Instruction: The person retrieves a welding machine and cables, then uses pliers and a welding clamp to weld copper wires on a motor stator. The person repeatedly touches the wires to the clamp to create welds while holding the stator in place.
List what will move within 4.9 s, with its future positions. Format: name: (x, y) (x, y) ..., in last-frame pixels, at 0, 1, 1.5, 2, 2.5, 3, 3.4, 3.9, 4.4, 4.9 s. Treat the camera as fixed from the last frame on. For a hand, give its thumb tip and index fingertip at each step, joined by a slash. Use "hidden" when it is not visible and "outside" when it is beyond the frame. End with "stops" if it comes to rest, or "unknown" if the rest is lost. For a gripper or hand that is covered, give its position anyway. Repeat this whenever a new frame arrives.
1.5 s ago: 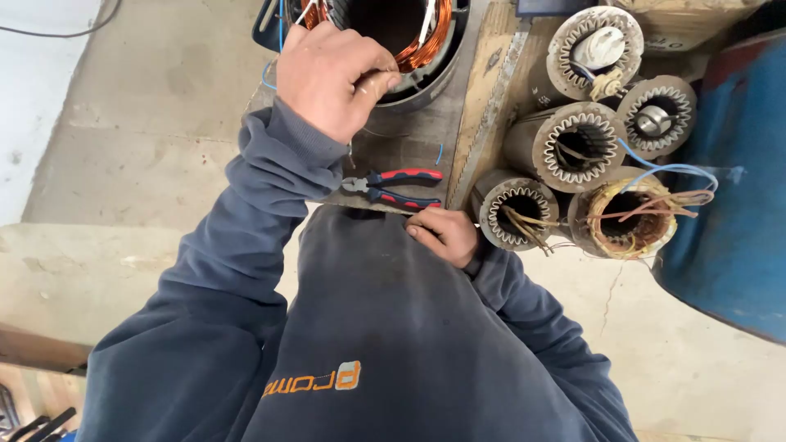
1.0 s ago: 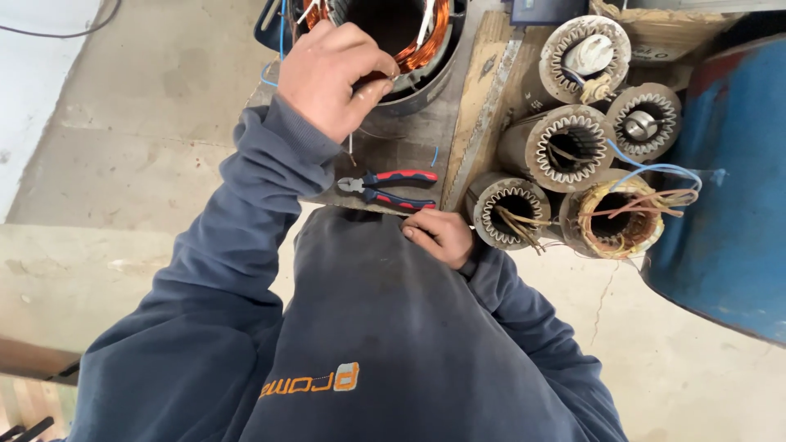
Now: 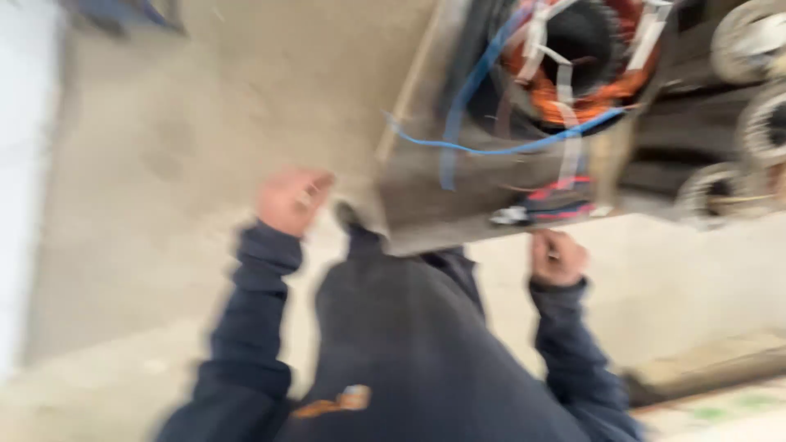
left hand: (331, 188)/(332, 183) (309, 94)/(310, 93) (96, 10)/(101, 16) (73, 4)/(84, 15) outside/(56, 2) outside outside outside outside outside
right hand: (538, 236)/(541, 237) (385, 130)/(387, 127) outside outside outside outside outside outside outside outside

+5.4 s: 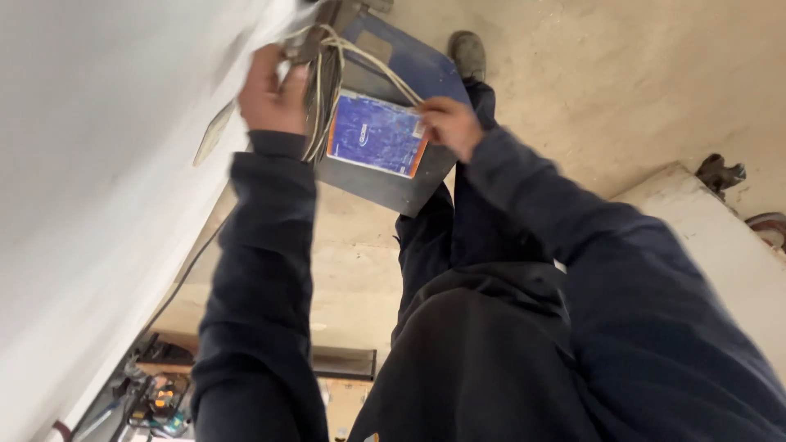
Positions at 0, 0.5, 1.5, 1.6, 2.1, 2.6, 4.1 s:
dark metal welding clamp with electrode and cable: (298, 47) (431, 269) (383, 333) (382, 333) (391, 318) (382, 307) (376, 297)
long red-and-black welding pliers with cable: (266, 118) (266, 118) (274, 145) (275, 141) (255, 130) (271, 146) (257, 155)
left hand: (302, 70)/(286, 51) (414, 296)/(407, 277) (387, 349)/(391, 341) (389, 349)/(392, 341) (396, 335)/(397, 327) (388, 324)/(392, 317) (382, 308)/(378, 299)
right hand: (426, 115)/(419, 110) (491, 119)/(484, 119) (262, 151)/(268, 139) (270, 152)/(275, 137) (275, 158)/(279, 146) (276, 164)/(284, 156) (272, 196)/(269, 185)

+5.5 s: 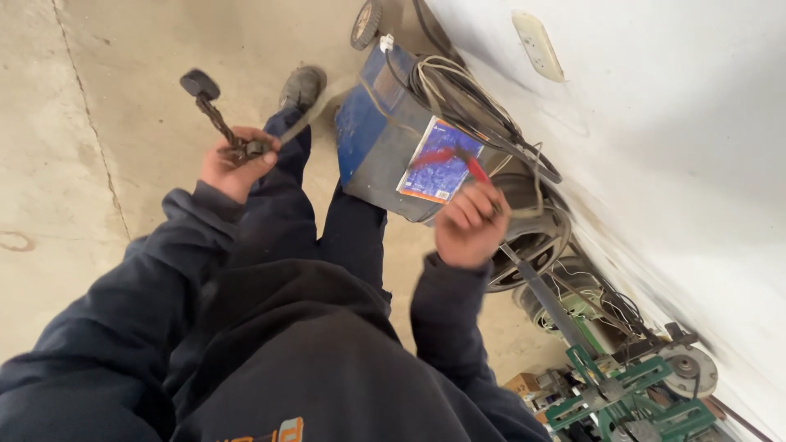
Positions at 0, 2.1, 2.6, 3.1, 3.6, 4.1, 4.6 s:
dark metal welding clamp with electrode and cable: (224, 126) outside outside (251, 437) outside outside outside
long red-and-black welding pliers with cable: (461, 162) hidden outside outside outside outside outside
left hand: (270, 157)/(264, 140) outside outside (273, 421)/(265, 434) outside outside outside
right hand: (502, 194)/(499, 202) outside outside unknown

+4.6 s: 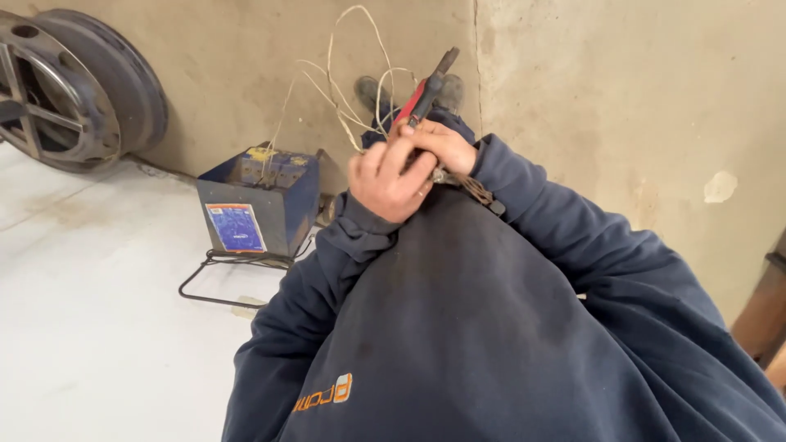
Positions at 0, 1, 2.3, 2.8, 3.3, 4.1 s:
dark metal welding clamp with electrode and cable: (473, 189) (477, 147) outside (330, 40) (367, 111) (420, 211)
long red-and-black welding pliers with cable: (426, 92) (280, 67) hidden (124, 373) (330, 299) (256, 304)
left hand: (429, 170)/(432, 153) (273, 147)/(279, 139) unknown
right hand: (407, 130)/(397, 143) (404, 102)/(389, 131) outside (323, 21)/(310, 3) unknown

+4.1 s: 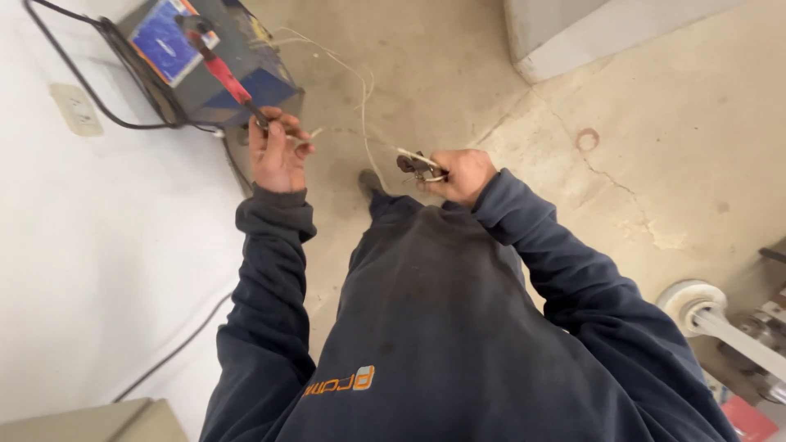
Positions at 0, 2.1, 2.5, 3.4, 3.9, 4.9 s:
dark metal welding clamp with electrode and cable: (418, 166) (582, 100) (584, 1) outside outside outside
long red-and-black welding pliers with cable: (221, 74) hidden hidden outside outside outside
right hand: (425, 189)/(437, 174) (593, 98)/(584, 90) outside outside outside outside

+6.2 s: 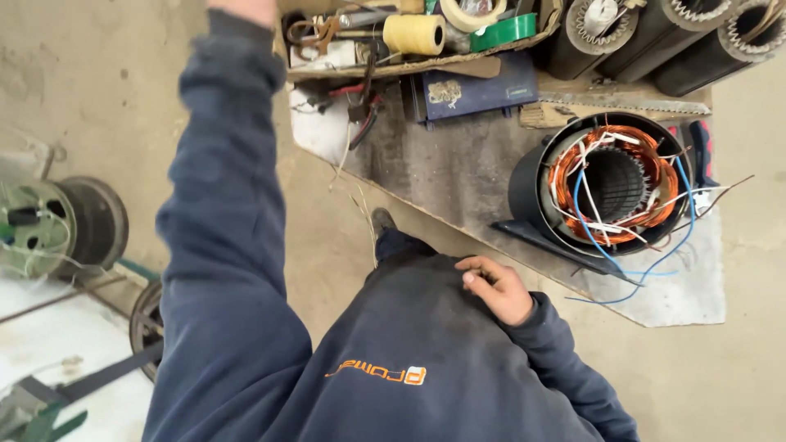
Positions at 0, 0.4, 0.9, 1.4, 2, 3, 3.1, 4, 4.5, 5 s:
dark metal welding clamp with electrode and cable: (365, 88) (365, 88) (365, 88) (359, 84) (399, 255) (477, 420) (482, 420) outside (478, 413) (463, 398)
combination pliers with red-and-blue grips: hidden (374, 221) (412, 215) (417, 239) (464, 279) (489, 390) (490, 390) (493, 415) (512, 394) (493, 390)
right hand: (469, 276)/(461, 267) (430, 292)/(440, 210) (400, 249)/(399, 218) (397, 268)/(401, 238) (459, 300)/(479, 255) (506, 391)/(501, 356) (499, 394)/(496, 360) (487, 411)/(493, 375) (507, 398)/(520, 366) (499, 392)/(507, 358)

